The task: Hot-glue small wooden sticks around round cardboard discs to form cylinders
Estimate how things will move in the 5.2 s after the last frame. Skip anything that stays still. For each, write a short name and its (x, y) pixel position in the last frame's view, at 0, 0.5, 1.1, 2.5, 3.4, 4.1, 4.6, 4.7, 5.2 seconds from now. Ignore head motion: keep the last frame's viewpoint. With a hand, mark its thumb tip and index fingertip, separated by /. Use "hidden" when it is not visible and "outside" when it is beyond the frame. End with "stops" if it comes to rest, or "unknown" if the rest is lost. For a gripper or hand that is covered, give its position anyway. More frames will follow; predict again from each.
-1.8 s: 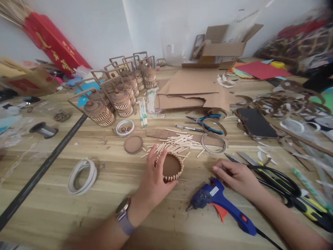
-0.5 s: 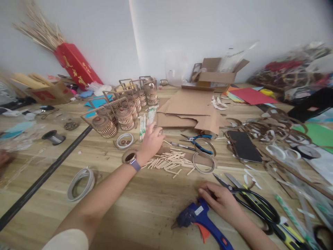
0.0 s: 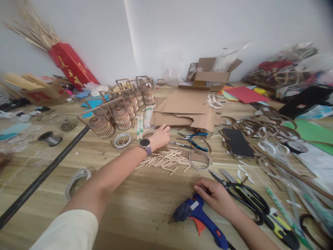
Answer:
round cardboard disc: (125, 157) (125, 157) (126, 157) (155, 198) (141, 204) (151, 194) (152, 189) stops
blue hot glue gun: (196, 210) (196, 210) (196, 210) (210, 178) (208, 183) (203, 187) (197, 196) (197, 197) (194, 199)
left hand: (166, 139)/(166, 142) (166, 172)/(163, 170) (131, 161)/(128, 146) (148, 213)/(163, 184) (133, 204)/(160, 178) (145, 211)/(164, 186) (154, 203)/(163, 176) (153, 205)/(161, 171) (157, 207)/(156, 165)
right hand: (193, 184)/(197, 195) (193, 185)/(197, 194) (214, 230)/(218, 229) (210, 197)/(209, 188) (203, 189)/(201, 190) (199, 194)/(195, 192) (195, 202)/(193, 205) (192, 203)/(191, 208) (187, 206)/(188, 211)

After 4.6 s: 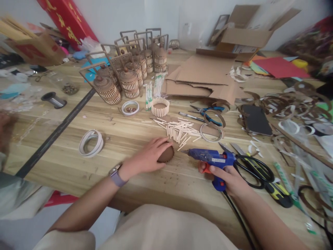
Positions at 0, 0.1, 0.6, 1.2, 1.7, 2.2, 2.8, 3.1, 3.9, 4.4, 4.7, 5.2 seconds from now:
blue hot glue gun: (214, 160) (213, 161) (207, 163) (195, 172) (193, 172) (192, 172) (191, 173) (191, 173) (190, 173) (200, 164) (197, 179) (195, 180)
left hand: (162, 165)/(173, 144) (162, 166)/(172, 139) (165, 168)/(168, 133) (165, 164)/(171, 136) stops
right hand: (209, 165)/(202, 169) (205, 166)/(201, 170) (197, 169)/(196, 173) (188, 176)/(195, 182) (187, 176)/(194, 182) (187, 175)/(194, 181) (187, 176)/(194, 181) (187, 176)/(193, 181) (187, 176)/(192, 181) (191, 169)/(193, 170) (196, 178)/(202, 189) (186, 149)/(183, 152)

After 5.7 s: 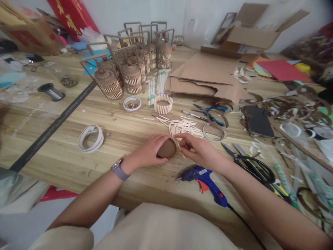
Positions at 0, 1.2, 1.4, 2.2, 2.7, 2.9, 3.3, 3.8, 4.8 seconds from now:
blue hot glue gun: (202, 176) (202, 176) (202, 176) (202, 176) (220, 166) (216, 163) (202, 166) (199, 167) (198, 168)
small wooden stick: (180, 148) hidden hidden (170, 157) stops
right hand: (180, 148)/(175, 145) (173, 156)/(172, 160) (173, 156)/(173, 161) (207, 189)/(213, 186) (212, 177)/(215, 178) (205, 173)/(208, 176) (195, 171)/(196, 172) (191, 170)/(193, 174) (191, 170)/(193, 175)

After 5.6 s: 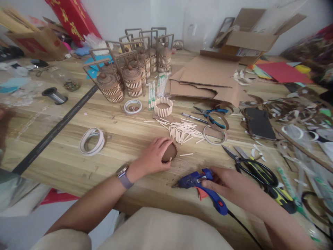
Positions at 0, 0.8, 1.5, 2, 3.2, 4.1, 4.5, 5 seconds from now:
blue hot glue gun: (201, 183) (200, 183) (200, 183) (200, 183) (207, 168) (201, 168) stops
small wooden stick: (187, 154) (184, 153) (174, 159) stops
right hand: (200, 180)/(208, 183) (188, 155)/(182, 155) (176, 160)/(174, 162) (174, 158)/(174, 162) (210, 184)/(211, 180) (193, 173)/(196, 175) stops

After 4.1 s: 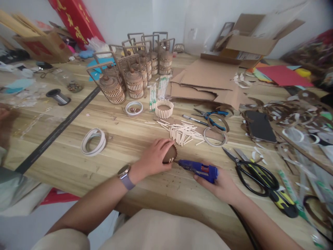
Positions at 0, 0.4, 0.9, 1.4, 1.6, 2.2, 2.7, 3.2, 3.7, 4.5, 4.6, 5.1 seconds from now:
blue hot glue gun: (201, 169) (200, 170) (200, 170) (209, 161) (204, 176) (198, 181) (198, 181) (198, 181) (198, 181) (198, 179) (197, 179) (214, 159)
small wooden stick: (200, 142) (200, 142) (200, 142) (200, 142) (200, 142) (198, 144) (195, 145) (176, 160) (174, 160) (171, 157) stops
right hand: (194, 175)/(196, 176) (193, 174)/(196, 178) (193, 174)/(196, 178) (198, 164)/(198, 166) (201, 175)/(202, 184) (205, 146)/(200, 147) (195, 147)/(191, 147) (180, 160)/(175, 162) (177, 159)/(174, 162) (207, 195)/(209, 191) (208, 192)/(210, 192) (206, 168)/(206, 170)

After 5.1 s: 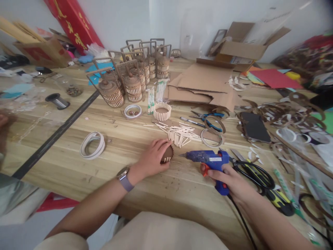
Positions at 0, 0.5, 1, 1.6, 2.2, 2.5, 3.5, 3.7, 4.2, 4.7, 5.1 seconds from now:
blue hot glue gun: (211, 160) (198, 166) (196, 166) (196, 166) (195, 167) (202, 161) (196, 180) stops
small wooden stick: hidden hidden hidden hidden hidden hidden (186, 141) (185, 143) (185, 143) (173, 158) (172, 159)
right hand: (204, 169)/(204, 171) (192, 171)/(193, 172) (191, 170)/(193, 174) (191, 170)/(193, 173) (190, 170)/(193, 173) (192, 165)/(194, 169) (192, 144)/(185, 143) (188, 147)/(185, 147) (187, 149)/(185, 150) (175, 159)/(171, 160) (174, 159)/(171, 161)

